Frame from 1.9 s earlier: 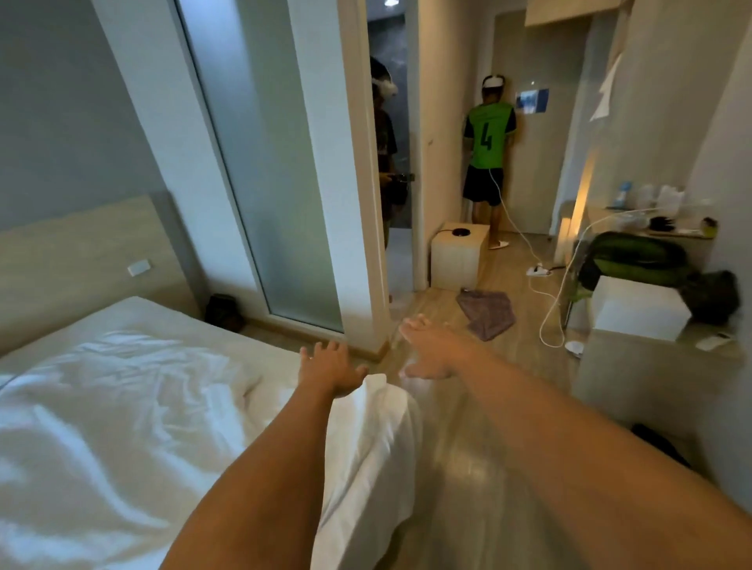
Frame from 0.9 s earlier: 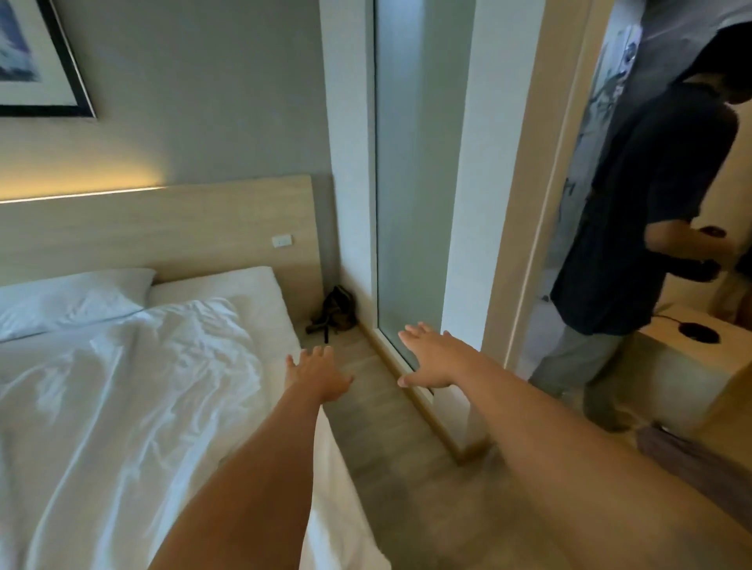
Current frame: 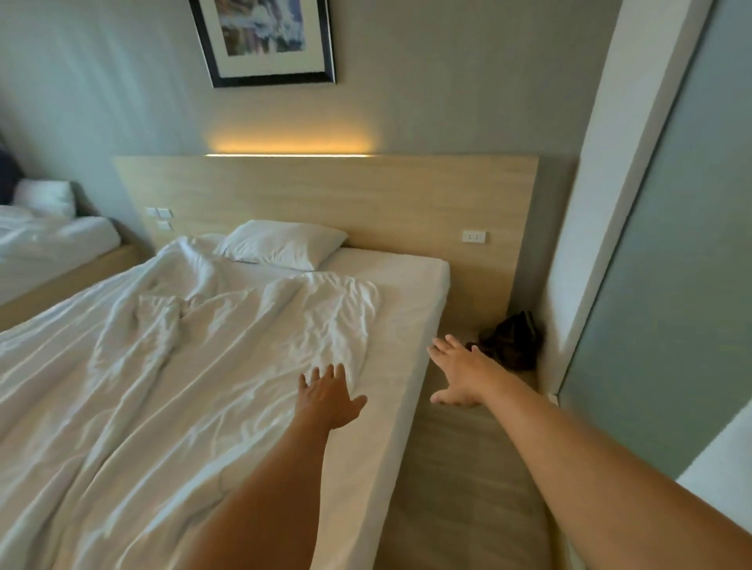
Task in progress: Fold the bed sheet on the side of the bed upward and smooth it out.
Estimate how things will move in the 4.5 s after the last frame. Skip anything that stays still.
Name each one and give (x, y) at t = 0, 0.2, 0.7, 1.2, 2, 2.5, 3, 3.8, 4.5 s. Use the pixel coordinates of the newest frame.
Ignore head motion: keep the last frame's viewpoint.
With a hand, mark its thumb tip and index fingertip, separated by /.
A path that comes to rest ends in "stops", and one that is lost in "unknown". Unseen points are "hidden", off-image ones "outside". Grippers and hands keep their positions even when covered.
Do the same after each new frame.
white top bed sheet: (141, 394) (141, 394) (141, 394) (141, 394) (289, 301) (298, 299) (310, 297) (268, 331) (213, 398)
left hand: (366, 392)/(340, 361) (375, 358)/(349, 332) (381, 306)/(354, 293) (372, 316)/(346, 302) (342, 328)/(332, 315) (382, 332)/(374, 323) (373, 325)/(365, 318) (336, 437)/(304, 417) outside/(211, 559)
right hand: (431, 392)/(428, 336) (432, 347)/(424, 303) (420, 289)/(406, 264) (395, 293)/(378, 278) (358, 288)/(347, 292) (403, 287)/(395, 295) (393, 294)/(379, 297) (371, 371)/(343, 366) (297, 445)/(266, 445)

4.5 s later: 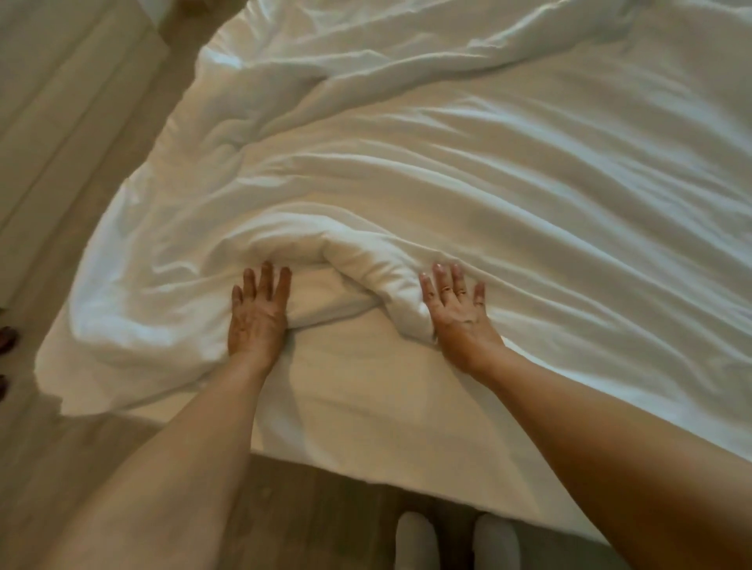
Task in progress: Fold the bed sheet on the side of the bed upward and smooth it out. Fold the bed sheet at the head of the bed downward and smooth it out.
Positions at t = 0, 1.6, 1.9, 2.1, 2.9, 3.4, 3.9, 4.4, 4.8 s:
white top bed sheet: (470, 129) hidden (321, 113) (366, 97) (607, 73) (624, 109) (616, 123) (739, 121) (708, 142)

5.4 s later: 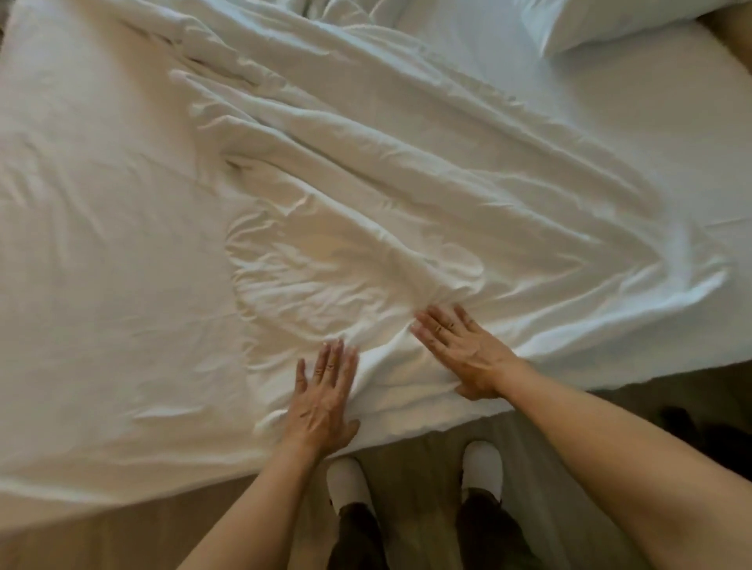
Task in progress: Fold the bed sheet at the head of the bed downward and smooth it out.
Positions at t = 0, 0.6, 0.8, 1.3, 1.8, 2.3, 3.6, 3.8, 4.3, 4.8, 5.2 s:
white top bed sheet: (364, 147) (376, 154) (374, 154) (339, 83) (339, 83) (339, 83) (327, 31) (330, 20) (316, 28) outside outside
left hand: (353, 426)/(347, 350) (346, 370)/(359, 334) (325, 414)/(343, 373) (344, 398)/(332, 328) (271, 181)/(260, 102) (260, 24)/outside (369, 61)/(382, 34) (377, 11)/(383, 17) (377, 84)/(375, 88) outside outside
right hand: (454, 375)/(417, 319) (495, 334)/(468, 318) (487, 379)/(461, 366) (445, 318)/(445, 264) (447, 148)/(455, 76) (422, 27)/outside (421, 89)/(425, 63) (414, 56)/(415, 71) (418, 81)/(417, 82) (493, 25)/(509, 41) (479, 54)/(524, 22)

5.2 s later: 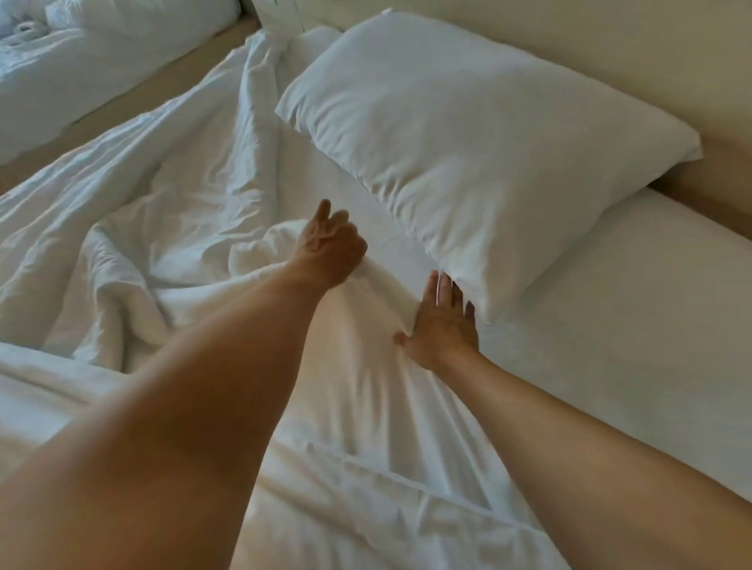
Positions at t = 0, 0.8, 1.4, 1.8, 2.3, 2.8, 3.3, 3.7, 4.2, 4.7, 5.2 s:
white top bed sheet: (211, 311) (283, 309) (265, 290) (292, 298) (230, 349) (188, 375) (190, 393) (293, 331) (317, 308) (318, 317) (233, 329)
left hand: (344, 254)/(347, 253) (289, 205)/(327, 182) (248, 124)/(237, 117) (324, 226)/(307, 197) (220, 292)/(247, 238) (124, 426)/(152, 356) (126, 351)/(133, 350) (286, 220)/(289, 222) (326, 216)/(330, 218) (320, 241)/(297, 207) (288, 386)/(270, 352)
right hand: (394, 328)/(438, 269) (378, 279)/(429, 241) (372, 266)/(417, 230) (369, 271)/(413, 239) (371, 274)/(414, 237) (214, 414)/(248, 330) (220, 414)/(245, 366) (385, 281)/(398, 260) (357, 292)/(354, 246) (391, 277)/(395, 248) (292, 408)/(285, 365)

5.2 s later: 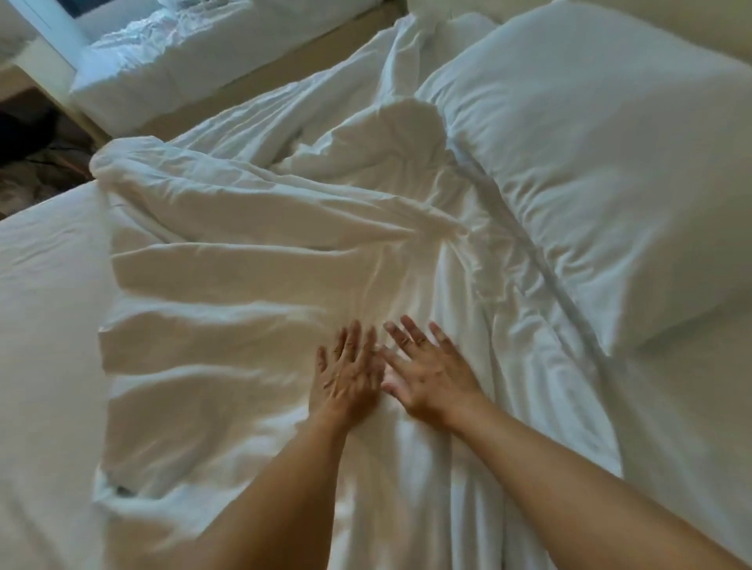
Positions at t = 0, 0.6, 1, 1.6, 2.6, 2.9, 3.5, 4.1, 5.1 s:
white top bed sheet: (341, 294) (134, 154) stops
left hand: (379, 360)/(368, 324) outside outside outside unknown
right hand: (385, 381)/(381, 339) outside/(315, 564) outside outside unknown

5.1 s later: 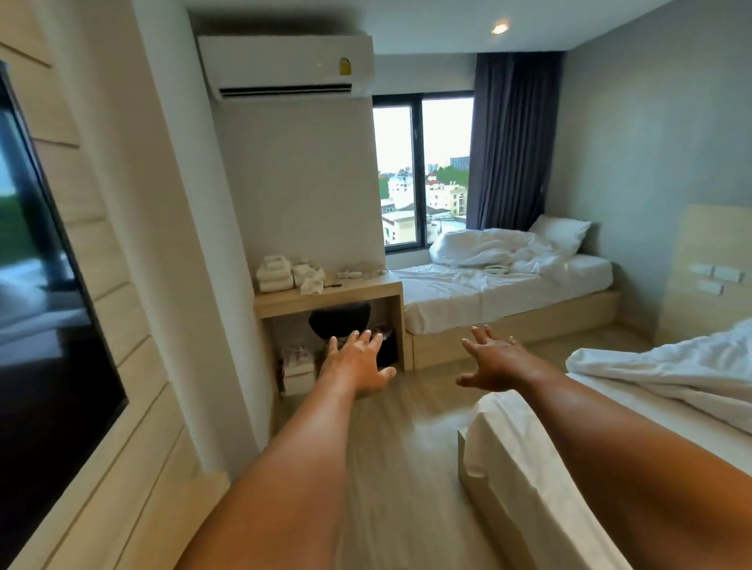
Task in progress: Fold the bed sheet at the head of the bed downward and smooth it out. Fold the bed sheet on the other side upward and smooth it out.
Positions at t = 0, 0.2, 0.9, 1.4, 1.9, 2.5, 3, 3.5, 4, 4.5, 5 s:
white top bed sheet: (687, 370) (687, 370) (687, 370) (687, 370) (687, 370) (687, 370) (687, 370) (736, 346) (733, 310) outside outside
left hand: (393, 365)/(379, 328) (392, 329)/(384, 298) (405, 267)/(405, 248) (470, 264)/(477, 248) (520, 257)/(534, 243) (579, 293)/(604, 287) (586, 331)/(612, 334) (599, 333)/(622, 331) (673, 260)/(682, 259) (685, 276)/(718, 255) outside
right hand: (456, 377)/(463, 333) (446, 334)/(456, 302) (436, 276)/(450, 258) (503, 275)/(525, 266) (547, 277)/(572, 273) (580, 310)/(608, 318) (574, 338)/(609, 339) (606, 330)/(616, 334) (642, 278)/(657, 275) (704, 267)/(717, 270) (739, 290)/outside

